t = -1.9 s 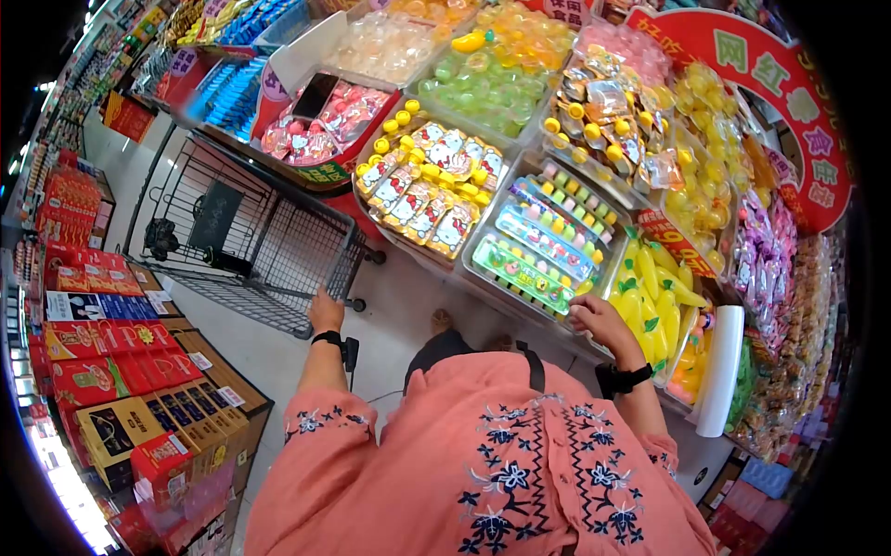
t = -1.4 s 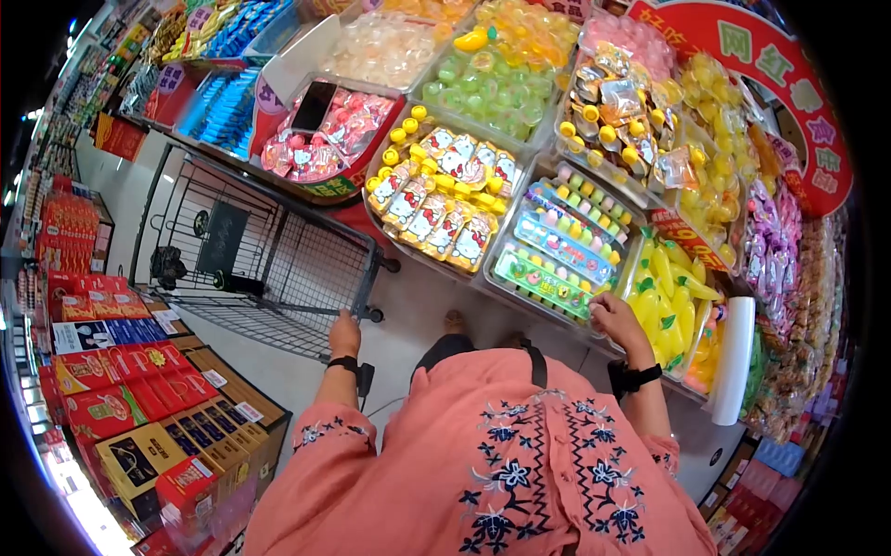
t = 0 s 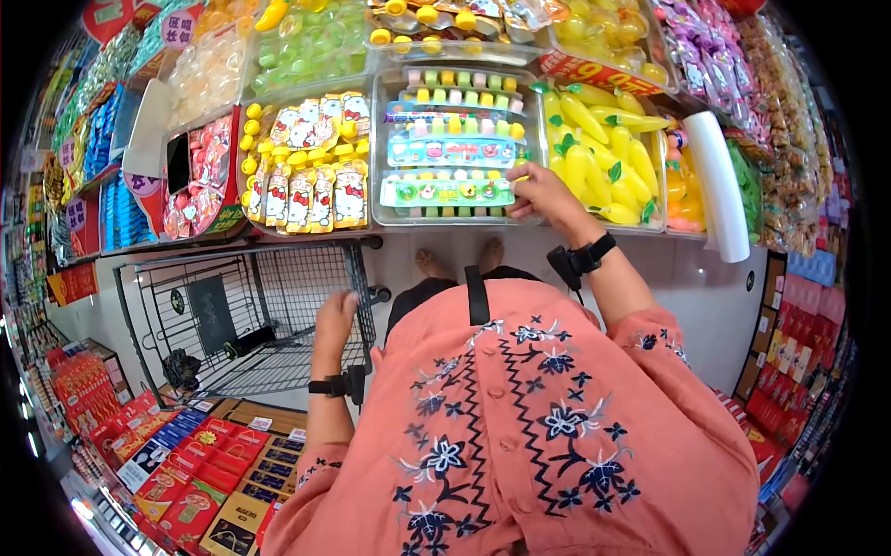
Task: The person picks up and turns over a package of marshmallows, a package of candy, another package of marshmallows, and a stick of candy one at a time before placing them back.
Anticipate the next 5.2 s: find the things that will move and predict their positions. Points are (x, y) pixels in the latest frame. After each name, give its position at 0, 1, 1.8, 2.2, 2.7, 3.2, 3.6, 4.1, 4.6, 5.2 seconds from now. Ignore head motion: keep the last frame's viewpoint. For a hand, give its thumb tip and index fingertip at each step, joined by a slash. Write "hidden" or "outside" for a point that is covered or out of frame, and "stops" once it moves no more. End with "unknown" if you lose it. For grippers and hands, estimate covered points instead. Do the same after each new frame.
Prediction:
green cartoon pack of pastel candy cups: (448, 189) (468, 165) (402, 156) (432, 179) (416, 184) (380, 186) (379, 179) (388, 171) (401, 164) (407, 163)
left hand: (354, 299)/(346, 292) (430, 168)/(426, 164) (381, 166)/(395, 163) (406, 188)/(419, 186) (348, 208)/(370, 202) (297, 229)/(306, 218) (302, 251)/(297, 238) (302, 240)/(288, 217) (310, 226)/(293, 196) (308, 220)/(298, 192)
right hand: (512, 182)/(509, 179) (520, 165)/(512, 164) (503, 140)/(508, 122) (485, 126)/(462, 128) (485, 138)/(460, 134) (440, 141)/(422, 139) (428, 154)/(414, 116) (439, 160)/(424, 99) (456, 155)/(441, 96) (470, 158)/(461, 100)

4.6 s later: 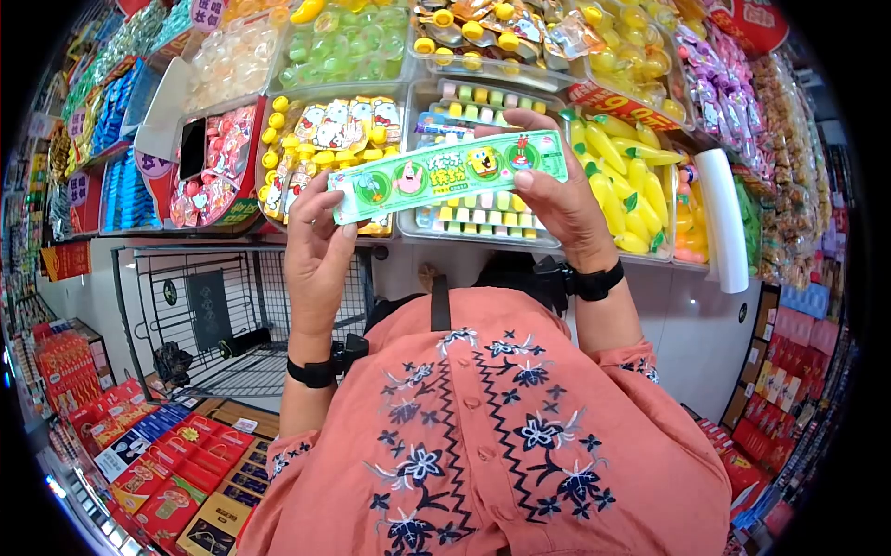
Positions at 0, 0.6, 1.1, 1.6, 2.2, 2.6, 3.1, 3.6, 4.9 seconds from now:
green cartoon pack of pastel candy cups: (448, 175) (454, 174) (451, 175) (452, 178) (454, 177) (440, 172) (430, 177) stops
left hand: (351, 227)/(337, 193) (351, 221)/(342, 190) (351, 223)/(341, 191) (350, 227)/(330, 186) (372, 254)/(369, 212) (370, 265)/(365, 220) (368, 273)/(362, 228) (375, 279)/(366, 233) (377, 266)/(369, 224)
right hand: (520, 174)/(504, 114) (526, 177)/(517, 120) (526, 179)/(515, 123) (532, 177)/(515, 125) (519, 101)/(493, 79) (487, 86)/(474, 71) (472, 88)/(460, 77) (474, 93)/(462, 81) (471, 95)/(456, 92)

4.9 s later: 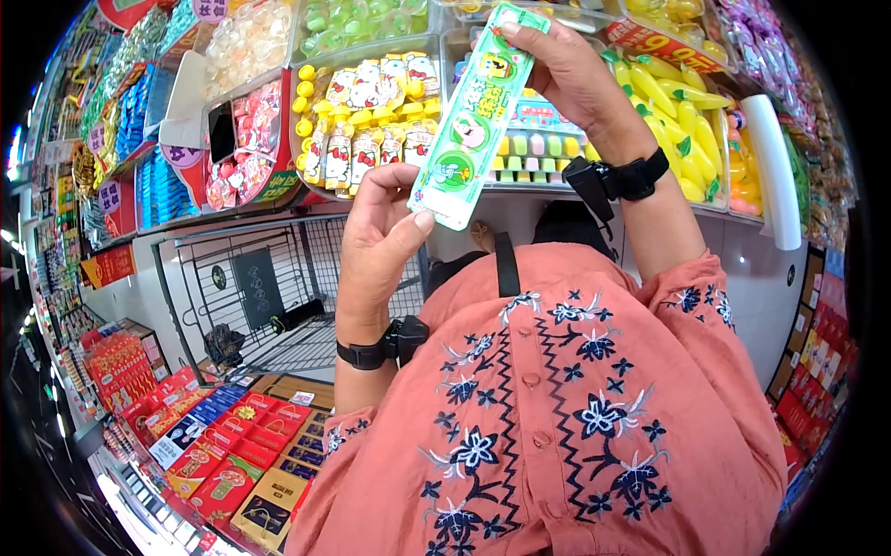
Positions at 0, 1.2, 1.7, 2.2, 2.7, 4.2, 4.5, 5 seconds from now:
green cartoon pack of pastel candy cups: (479, 115) (533, 146) (550, 151) (544, 163) (540, 141) (568, 361) (566, 369) (561, 373)
left hand: (429, 214)/(416, 171) (466, 149)/(475, 150) (474, 142)/(485, 153) (465, 150)/(475, 157) (459, 126)/(478, 134) (501, 375)/(515, 369) (501, 383)/(514, 375) (499, 388)/(508, 379)
right hand: (510, 27)/(492, 27) (603, 107)/(587, 119) (619, 121)/(592, 138) (609, 140)/(592, 149) (609, 115)/(593, 116) (626, 331)/(613, 332) (624, 347)/(613, 341) (615, 356)/(608, 347)

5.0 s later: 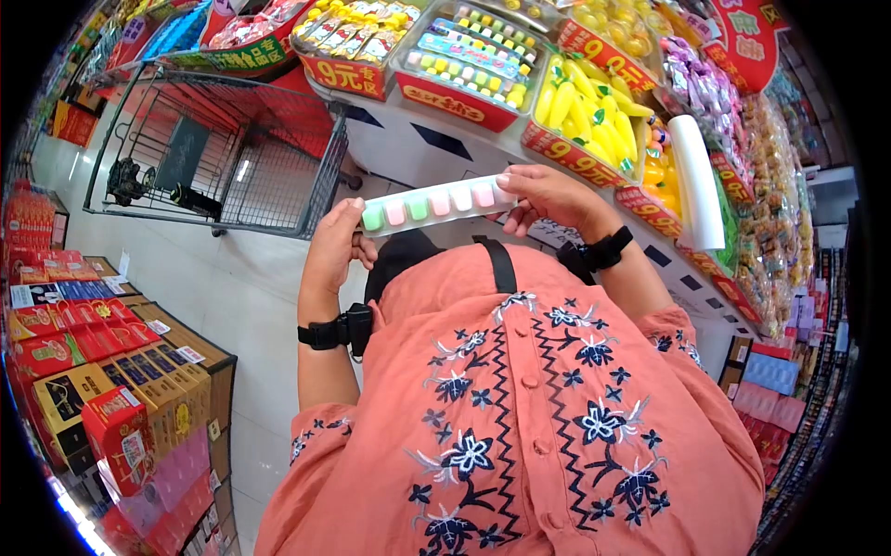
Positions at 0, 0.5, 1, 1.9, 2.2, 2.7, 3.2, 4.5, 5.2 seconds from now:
green cartoon pack of pastel candy cups: (434, 204) (444, 198) (465, 154) (479, 15) (470, 13) outside outside outside (486, 30)
left hand: (358, 200)/(370, 212) (367, 188)/(381, 205) (383, 141)/(400, 154) (417, 15)/(428, 6) (412, 12)/(425, 5) outside outside outside (454, 29)/(454, 25)
right hand: (502, 178)/(495, 194) (513, 174)/(503, 189) (533, 144)/(521, 146) (530, 43)/(531, 32) (522, 41)/(519, 38) (529, 23)/(522, 20) (547, 1)/outside (520, 1)/outside (511, 51)/(520, 45)

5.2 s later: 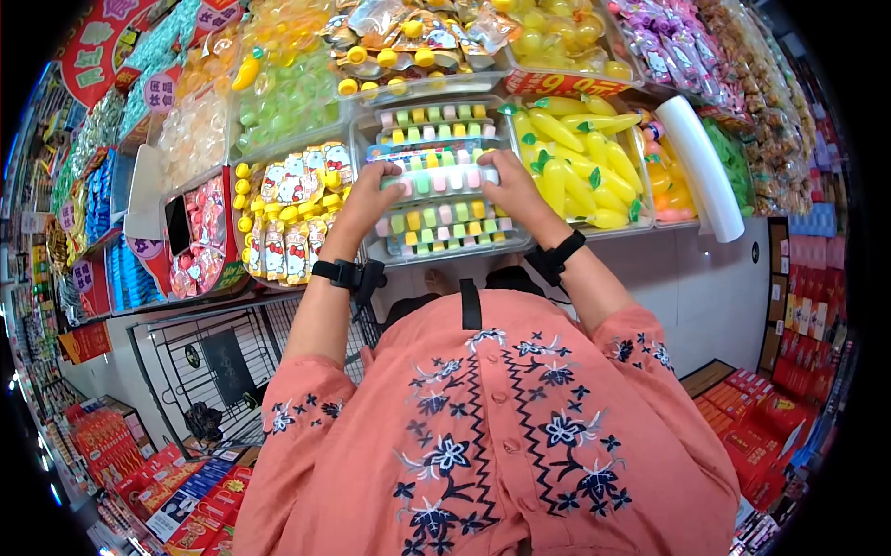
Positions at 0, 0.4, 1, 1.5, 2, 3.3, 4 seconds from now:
green cartoon pack of pastel candy cups: (440, 179) (442, 193) (436, 194) (412, 191) stops
purple and green candy stick: (422, 149) (422, 149) (422, 149) (428, 149) (423, 138) (421, 183) (371, 174)
left hand: (402, 187)/(396, 172) (411, 194)/(402, 171) (387, 159)/(388, 151) (390, 163)/(389, 155) (389, 163)/(396, 164) (420, 227)/(428, 208) (305, 192)/(330, 181)
right hand: (479, 182)/(483, 162) (477, 191)/(476, 167) (475, 195)/(474, 167) (485, 198)/(487, 176) (472, 173)/(472, 155) (434, 138)/(421, 144) (426, 153)/(415, 164)

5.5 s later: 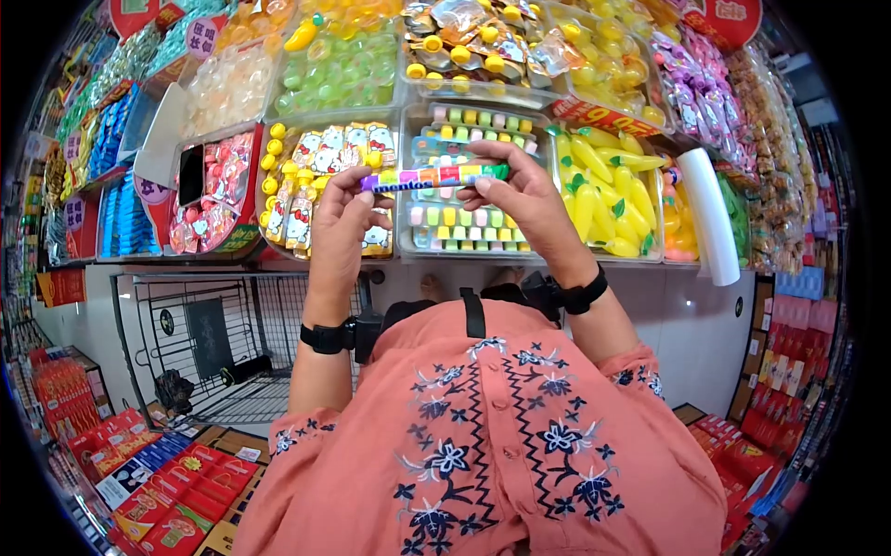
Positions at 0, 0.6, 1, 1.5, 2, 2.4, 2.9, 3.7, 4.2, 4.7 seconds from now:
green cartoon pack of pastel candy cups: (448, 196) (448, 196) (448, 196) (448, 196) (448, 196) (448, 196) (448, 196) (468, 197) (476, 196) (481, 162)
purple and green candy stick: (434, 177) (436, 194) (485, 202) (510, 192) (641, 191) (631, 198) (623, 197) (632, 198) stops
left hand: (368, 194)/(368, 169) (385, 202)/(388, 189) (439, 204)/(443, 199) (474, 201)/(474, 194) (551, 199)/(541, 198) (569, 208)/(557, 207) (554, 225)/(538, 222) (481, 211)/(484, 175) (482, 202)/(482, 181) (491, 170)/(484, 150)
right hand: (481, 181)/(472, 147) (488, 192)/(478, 177) (536, 200)/(528, 190) (572, 185)/(561, 180) (673, 205)/(665, 200) (660, 210)/(654, 206) (659, 214)/(654, 204) (639, 212)/(626, 210) (584, 209)/(572, 208) (560, 218)/(551, 215)

